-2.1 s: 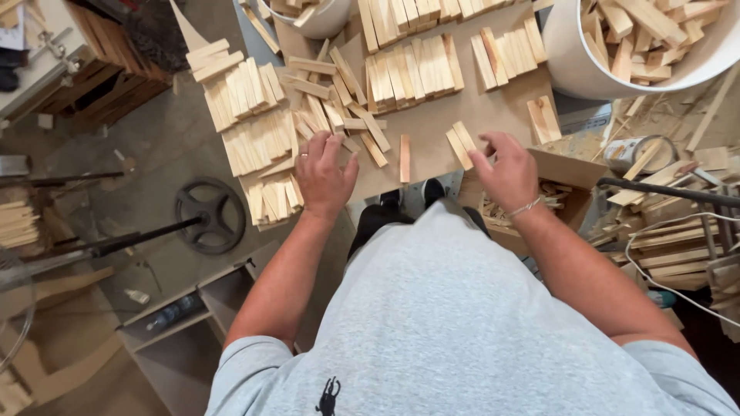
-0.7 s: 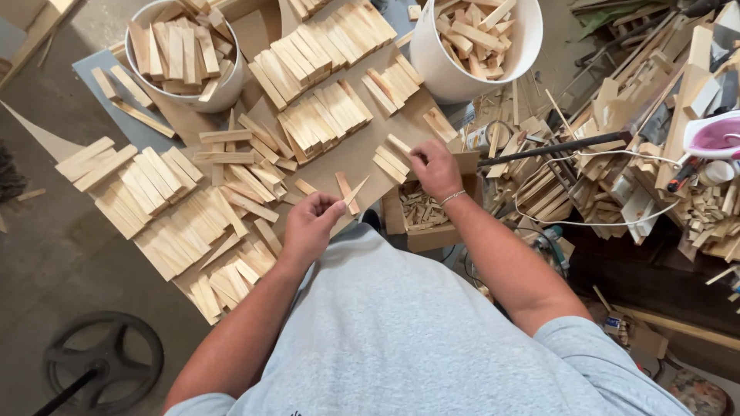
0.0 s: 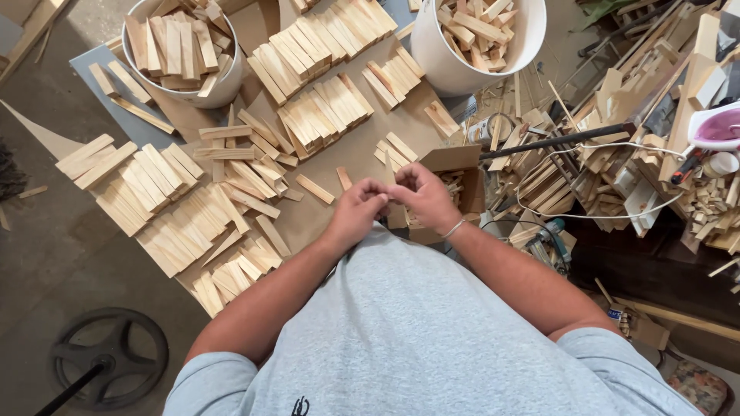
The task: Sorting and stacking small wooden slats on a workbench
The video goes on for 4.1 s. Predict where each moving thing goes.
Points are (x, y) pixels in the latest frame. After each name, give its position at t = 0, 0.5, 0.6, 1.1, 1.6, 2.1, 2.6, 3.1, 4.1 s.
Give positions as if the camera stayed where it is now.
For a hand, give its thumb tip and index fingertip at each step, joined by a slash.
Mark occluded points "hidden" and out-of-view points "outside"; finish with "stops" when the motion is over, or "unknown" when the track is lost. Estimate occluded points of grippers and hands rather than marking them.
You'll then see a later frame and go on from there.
pale wooden slat: (401, 146) (410, 138) (407, 137) (407, 139) (409, 136) (413, 134) (418, 133) (419, 134) (428, 133)
pale tapered wooden slat: (383, 195) (402, 148) (402, 148) (399, 145) (400, 143) (402, 143) (404, 143) stops
left hand: (386, 197)/(387, 191) (415, 196)/(404, 172) (413, 186)/(402, 163) (405, 178)/(398, 158) (406, 171)/(399, 153) (409, 168)/(400, 152) (409, 168)/(400, 153) (410, 167)/(403, 154) (416, 168)/(410, 153)
right hand: (389, 186)/(397, 177) (417, 144)/(420, 142) (419, 146)/(417, 143) (419, 164)/(413, 149) (415, 162)/(410, 149) (417, 160)/(412, 149) (419, 160)/(414, 152) (419, 159)/(415, 148) (452, 128)/(448, 123)

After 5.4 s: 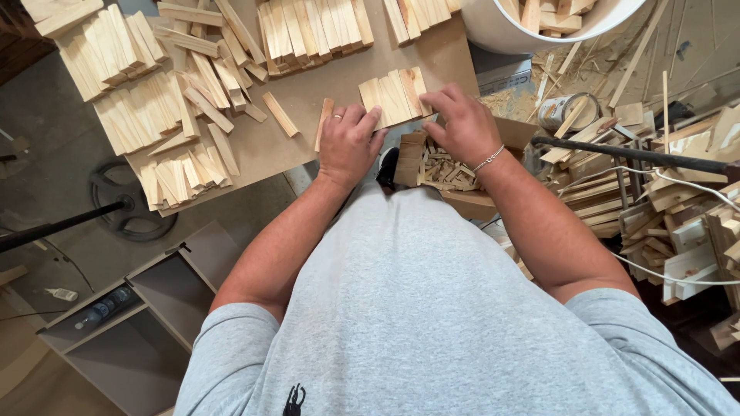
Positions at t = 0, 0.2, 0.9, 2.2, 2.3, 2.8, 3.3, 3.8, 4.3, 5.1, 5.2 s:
pale wooden slat: (400, 95) (400, 95) (400, 95) (400, 95) (400, 95) (400, 95) (396, 94) (399, 94) (400, 94) (388, 84) (388, 81)
pale tapered wooden slat: (390, 99) (390, 99) (390, 99) (391, 106) (435, 76) (451, 69) stops
pair of red-streaked wooden slats: (415, 91) (416, 90) (414, 87) (415, 89) (415, 89) (416, 89) (412, 90) (413, 91) (415, 90) (401, 78) (400, 75)
left hand: (385, 133)/(380, 111) (384, 132)/(380, 111) (383, 133)/(380, 112) (370, 125)/(369, 104) (374, 126)/(371, 107) (392, 135)/(390, 114) (390, 131)/(386, 110) (394, 129)/(388, 106) (321, 134)/(309, 125) (223, 158)/(217, 148) (213, 158)/(210, 149)
right hand: (425, 126)/(423, 98) (429, 118)/(427, 98) (402, 136)/(401, 107) (400, 123)/(405, 124) (444, 92)/(444, 99) (430, 110)/(434, 101) (420, 120)/(422, 100) (421, 118)/(420, 98) (395, 124)/(422, 82) (365, 111)/(393, 81) (363, 107)/(392, 81)

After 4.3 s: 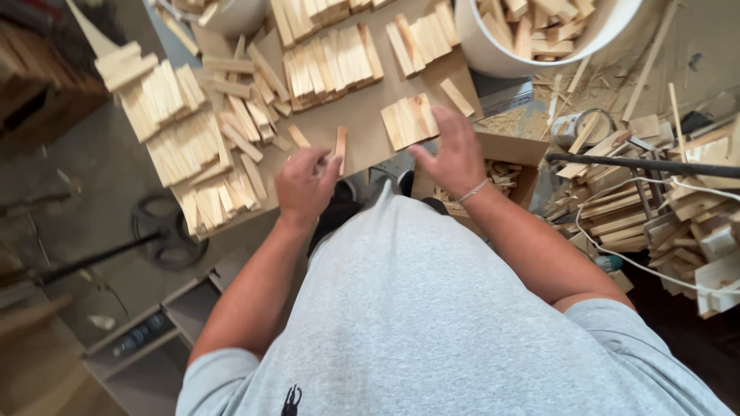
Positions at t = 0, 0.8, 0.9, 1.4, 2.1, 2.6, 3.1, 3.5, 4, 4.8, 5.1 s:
pale wooden slat: (392, 128) (381, 121) (380, 119) outside outside hidden hidden hidden hidden hidden hidden
pale wooden slat: (401, 125) (390, 117) (390, 115) outside outside hidden hidden hidden hidden hidden hidden
pale wooden slat: (410, 120) (400, 112) (400, 110) outside outside hidden hidden hidden hidden hidden hidden
pale tapered wooden slat: (457, 97) (457, 97) (457, 97) (457, 97) (457, 97) (454, 98) (451, 99) (430, 112) (426, 111) (432, 112) (434, 104)
pair of red-streaked wooden slats: (424, 116) (411, 106) (410, 104) outside hidden hidden hidden hidden hidden hidden hidden
pale wooden slat: hidden hidden hidden hidden hidden (425, 94) (420, 112) (419, 111) (416, 113) (408, 124) (410, 117)
left hand: (342, 158)/(331, 151) (258, 184)/(253, 175) (250, 183)/(247, 176) (231, 199)/(227, 192) (244, 200)/(242, 192) (265, 192)/(261, 185) (383, 167)/(378, 145) (432, 138)/(429, 113) (435, 133)/(431, 122) (421, 151)/(412, 141) (415, 152)/(410, 139)
right hand: (407, 146)/(429, 108) (380, 136)/(405, 109) (378, 133)/(403, 109) (477, 12)/outside (500, 10)/(534, 8) (422, 106)/(433, 104) (461, 102)/(466, 96) (437, 114)/(439, 114) (440, 112)/(439, 112) (431, 137)/(436, 105) (436, 127)/(447, 109)

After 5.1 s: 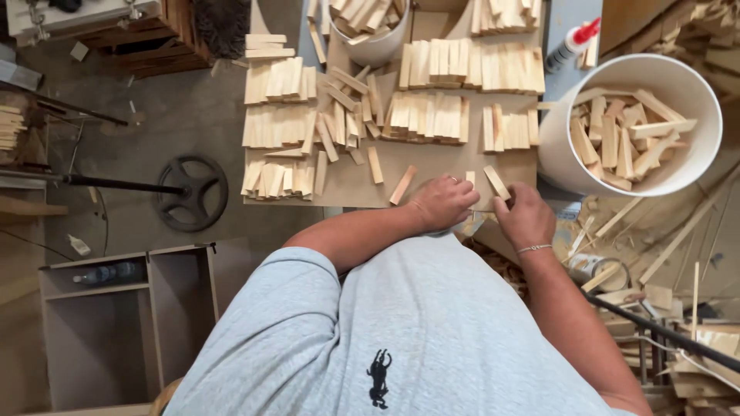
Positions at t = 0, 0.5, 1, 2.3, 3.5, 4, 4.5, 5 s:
pale wooden slat: hidden hidden hidden hidden hidden hidden (331, 165) (418, 172)
wooden slat with dark knot: hidden hidden hidden hidden hidden hidden (365, 123) (373, 168)
pale wooden slat: hidden hidden hidden hidden hidden hidden (346, 131) (357, 167)
pale wooden slat: hidden hidden hidden hidden hidden hidden (350, 118) (359, 157)
left hand: (468, 212)/(470, 199) (401, 204)/(397, 205) (313, 122)/(309, 83) (341, 93)/(340, 74) (327, 80)/(327, 62) (319, 89)/(322, 73) (353, 152)/(358, 141) (357, 189)/(365, 175)
right hand: (493, 200)/(508, 191) (574, 167)/(584, 166) (378, 137)/(385, 124) (489, 197)/(495, 191) (457, 198)/(478, 187) (461, 190)/(482, 181) (340, 162)/(334, 148) (405, 186)/(421, 193)

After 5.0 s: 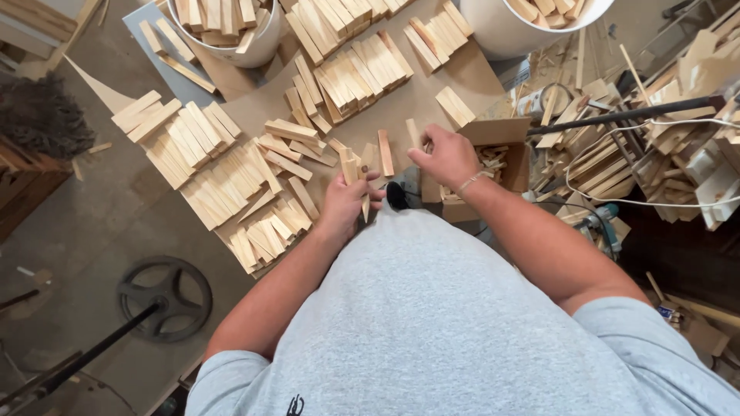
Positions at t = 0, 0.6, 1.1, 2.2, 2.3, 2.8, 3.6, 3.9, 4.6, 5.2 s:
pale wooden slat: (413, 134) (397, 147) stops
wooden slat with dark knot: (367, 159) (384, 160) (375, 158) (411, 147) (414, 146) (441, 115) (472, 86) (470, 92) (466, 94) (467, 97)
pale tapered wooden slat: (364, 205) (386, 199) (381, 198) (397, 204) (398, 203) (383, 194) (378, 195) (382, 196) (387, 199) (387, 200)
pale wooden slat: (350, 170) (370, 171) (362, 171) (383, 165) (383, 166) (365, 163) (355, 165) (358, 167) stops
pale wooden slat: (346, 159) (365, 156) (358, 157) (379, 147) (378, 147) (360, 147) (349, 152) (352, 154) stops
left hand: (368, 189)/(363, 171) (387, 182)/(384, 168) (382, 181)/(377, 167) (409, 168)/(406, 166) (410, 169)/(404, 166) (381, 159)/(383, 164) (373, 163)/(373, 167) (376, 165)/(376, 169) stops
right hand: (407, 155)/(423, 150) (407, 150)/(402, 146) (413, 168)/(398, 144) (417, 146)/(403, 134) (410, 156)/(399, 144) (433, 133)/(434, 120) (473, 100)/(479, 93) (475, 98)/(474, 95) (474, 98)/(471, 97) (480, 91)/(477, 88)

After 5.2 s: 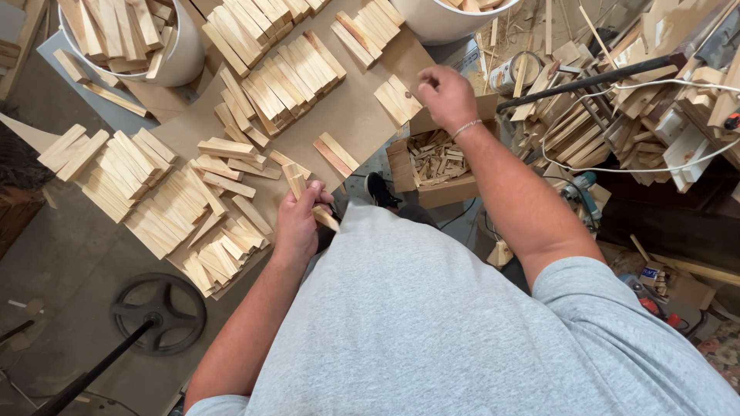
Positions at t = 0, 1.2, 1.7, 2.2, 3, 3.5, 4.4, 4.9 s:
pale tapered wooden slat: (325, 217) (358, 170) (419, 84) (419, 84) (413, 89) (407, 91) stops
pale wooden slat: (298, 187) (316, 185) (332, 189) (321, 194) (314, 187) (328, 194) (349, 135) (348, 143)
pale wooden slat: (290, 174) (305, 170) (326, 183) (313, 187) (305, 181) (322, 176) (298, 166) (314, 165)
left hand: (317, 184)/(319, 185) (348, 194)/(339, 175) (344, 196)/(335, 184) (332, 195)/(326, 199) (321, 182)/(321, 196) (322, 185)/(335, 173) (304, 177)/(310, 177) (319, 175)/(325, 173)
right hand: (417, 87)/(416, 84) (362, 172)/(356, 152) (413, 90)/(419, 81) (423, 77)/(425, 80) (418, 85)/(415, 82) (343, 178)/(331, 151) (370, 145)/(374, 141) (367, 151)/(371, 152)

